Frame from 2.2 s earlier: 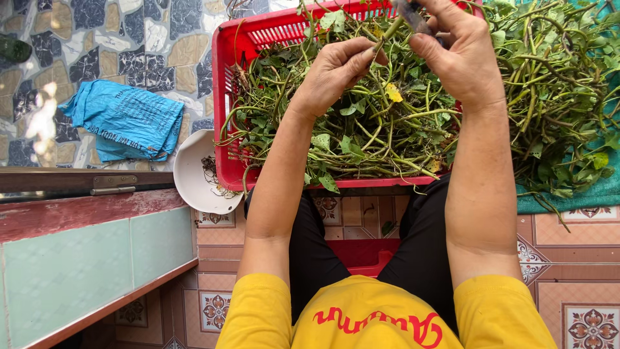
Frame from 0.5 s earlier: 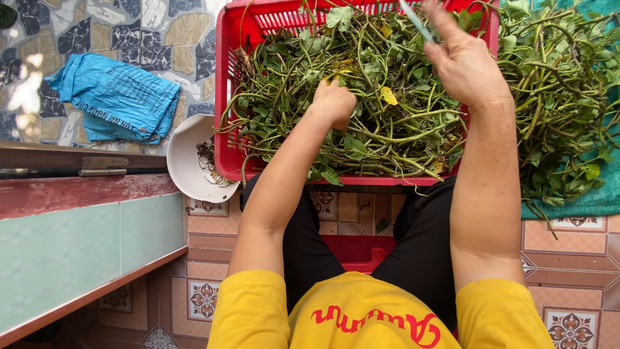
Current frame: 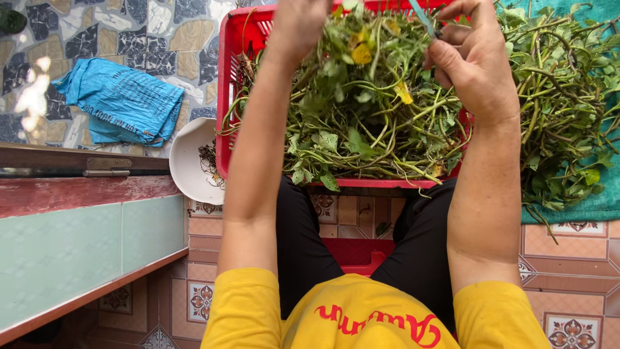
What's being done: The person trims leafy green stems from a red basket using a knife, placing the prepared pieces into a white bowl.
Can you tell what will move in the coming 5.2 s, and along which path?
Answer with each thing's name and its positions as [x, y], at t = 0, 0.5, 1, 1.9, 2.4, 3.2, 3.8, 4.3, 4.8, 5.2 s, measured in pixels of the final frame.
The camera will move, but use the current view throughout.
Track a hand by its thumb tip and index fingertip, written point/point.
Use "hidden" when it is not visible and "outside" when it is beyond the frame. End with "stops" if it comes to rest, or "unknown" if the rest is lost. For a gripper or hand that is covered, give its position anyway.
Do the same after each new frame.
black-handled knife: [430, 29] [428, 22] [452, 14] [413, 49] [428, 35] [392, 65] outside [435, 33] [424, 33] [408, 63]
thick leafy green vine: [344, 48] [379, 30] [427, 5] [391, 67] [394, 63] [387, 60] [347, 57] [388, 84] [400, 78] [377, 47]
right hand: [435, 43]/[453, 7] [429, 41]/[437, 10] [449, 26]/[468, 3] [426, 62]/[437, 21] [427, 48]/[441, 34] [402, 77]/[400, 42] [565, 4]/outside [416, 38]/[425, 37] [408, 42]/[422, 35] [420, 27]/[396, 30]

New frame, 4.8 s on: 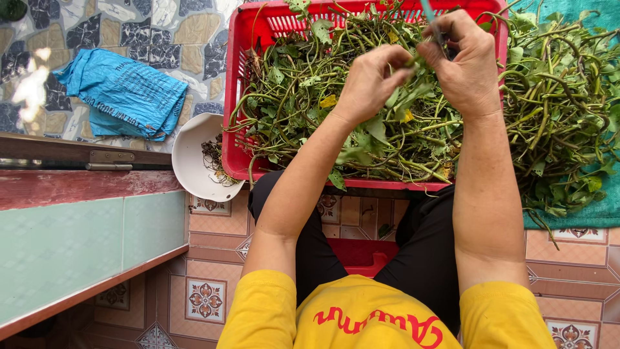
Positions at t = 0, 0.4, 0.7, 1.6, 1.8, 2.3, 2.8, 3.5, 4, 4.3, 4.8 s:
black-handled knife: [437, 33] [421, 63] [420, 19] [397, 41] [402, 27] hidden hidden hidden [463, 34] [478, 54] [490, 22]
thick leafy green vine: [409, 78] [387, 45] [396, 55] [392, 38] [412, 44] [398, 39] [397, 46] [484, 65] hidden hidden hidden
thin curved green stem: hidden hidden hidden hidden hidden hidden hidden hidden [436, 69] [440, 36] [430, 29]
left hand: [406, 70]/[406, 63] [389, 40]/[385, 41] [402, 49]/[399, 44] [379, 35]/[380, 25] [398, 43]/[394, 42] [380, 28]/[364, 41] [378, 37]/[368, 47] [396, 70]/[386, 65] [436, 99]/[424, 102] [427, 61]/[418, 40] [393, 47]/[386, 46]
right hand: [420, 41]/[434, 34] [437, 27]/[410, 29] [423, 32]/[429, 26] [399, 47]/[389, 44] [410, 37]/[412, 39] [508, 31]/outside [490, 4]/[503, 0] [543, 17]/[539, 33] [449, 52]/[455, 46] [453, 66]/[452, 60] [462, 45]/[484, 22]

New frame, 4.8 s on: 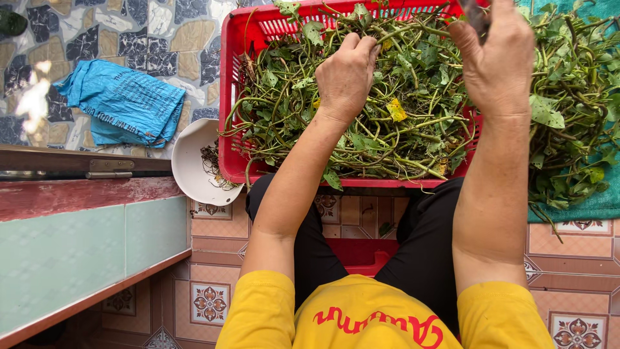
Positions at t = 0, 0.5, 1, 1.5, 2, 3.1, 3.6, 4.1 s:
black-handled knife: [476, 17] [509, 56] [536, 88] [537, 44] [462, 39] outside [391, 50] [466, 84]
brownish green stem: hidden hidden [349, 15] outside [432, 21] [380, 37] [336, 14] hidden
left hand: [381, 47]/[374, 46] [417, 57]/[413, 53] [372, 29]/[377, 17] [394, 14]/[392, 11] [421, 26]/[426, 28] [376, 45]/[384, 48] [344, 29]/[349, 30] outside
right hand: [449, 42]/[469, 18] [429, 20]/[433, 27] outside outside [478, 5]/outside [443, 12]/outside [411, 54]/[396, 38] [467, 23]/[454, 38]

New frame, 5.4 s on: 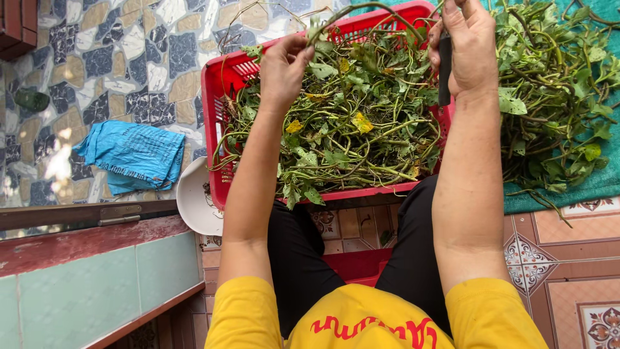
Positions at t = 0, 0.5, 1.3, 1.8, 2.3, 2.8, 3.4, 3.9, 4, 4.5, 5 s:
black-handled knife: [445, 60] [366, 63] [365, 71] [408, 85] [382, 93] [341, 96] [337, 81] [343, 85] [336, 84] [411, 78] [418, 64]
long arched leafy stem: [368, 8] [348, 59] [330, 52] [367, 84] [353, 75] [320, 73] [334, 92] [330, 92] [327, 94] [342, 97] hidden
left hand: [312, 49]/[313, 49] [328, 87]/[325, 80] [287, 62]/[291, 61] [327, 94]/[318, 93] [351, 78]/[354, 69] [319, 69]/[331, 64] [328, 76]/[337, 75] [321, 71]/[330, 69] [318, 73]/[329, 65] [343, 83]/[352, 85] [452, 45]/[453, 45]
right hand: [445, 4]/[435, 4] [373, 70]/[384, 52] [375, 75]/[383, 59] [390, 56]/[391, 54] [368, 69]/[361, 54] [349, 107]/[339, 54] [343, 95]/[335, 62] [353, 90]/[345, 44] [346, 96]/[335, 57] [404, 27]/[397, 44] [402, 93]/[417, 82]

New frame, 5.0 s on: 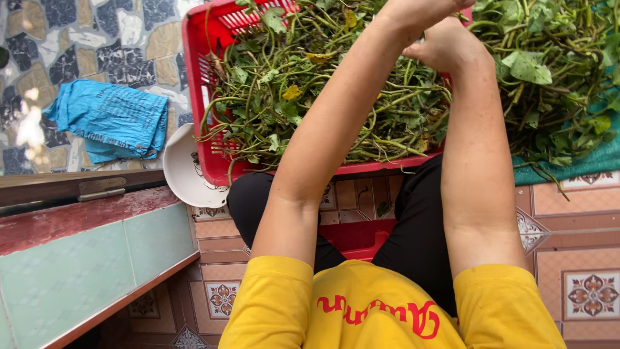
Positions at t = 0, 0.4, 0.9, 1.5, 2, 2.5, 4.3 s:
black-handled knife: [432, 15] [435, 4] outside [376, 5] [428, 33] hidden [451, 54]
slender green stem: hidden [348, 54] outside [338, 12] [356, 14] hidden hidden
left hand: outside [340, 73]/[341, 77] [293, 26]/[287, 26] [319, 30]/[323, 25] [345, 35]/[351, 39] [345, 83]/[343, 74] [367, 36]/outside
right hand: [407, 52]/[425, 38] [429, 14]/outside outside [376, 21]/outside outside outside outside/[429, 2]

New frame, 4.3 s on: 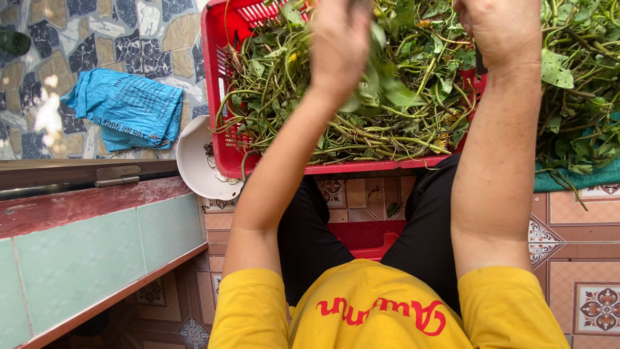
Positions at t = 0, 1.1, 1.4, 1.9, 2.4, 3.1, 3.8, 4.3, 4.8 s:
black-handled knife: [480, 56] outside [365, 20] [383, 28] [366, 38] [366, 40] [383, 18] [404, 2] [562, 25]
long green stem with leaves: [373, 63] outside [337, 65] outside [356, 28] [359, 38] [398, 19] [381, 50] [462, 15]
left hand: [393, 33]/outside [345, 7]/outside [340, 21]/[351, 16] [304, 10]/[316, 10] [345, 30]/[355, 35] [357, 41]/[365, 44] [365, 48]/[369, 53] [383, 47]/[385, 47] [291, 12]/outside
right hand: outside/[461, 1] [404, 1]/outside [372, 46]/outside [392, 43]/[398, 23] [378, 58]/outside [378, 58]/[383, 5] [391, 31]/[409, 5] [398, 26]/[408, 11] outside

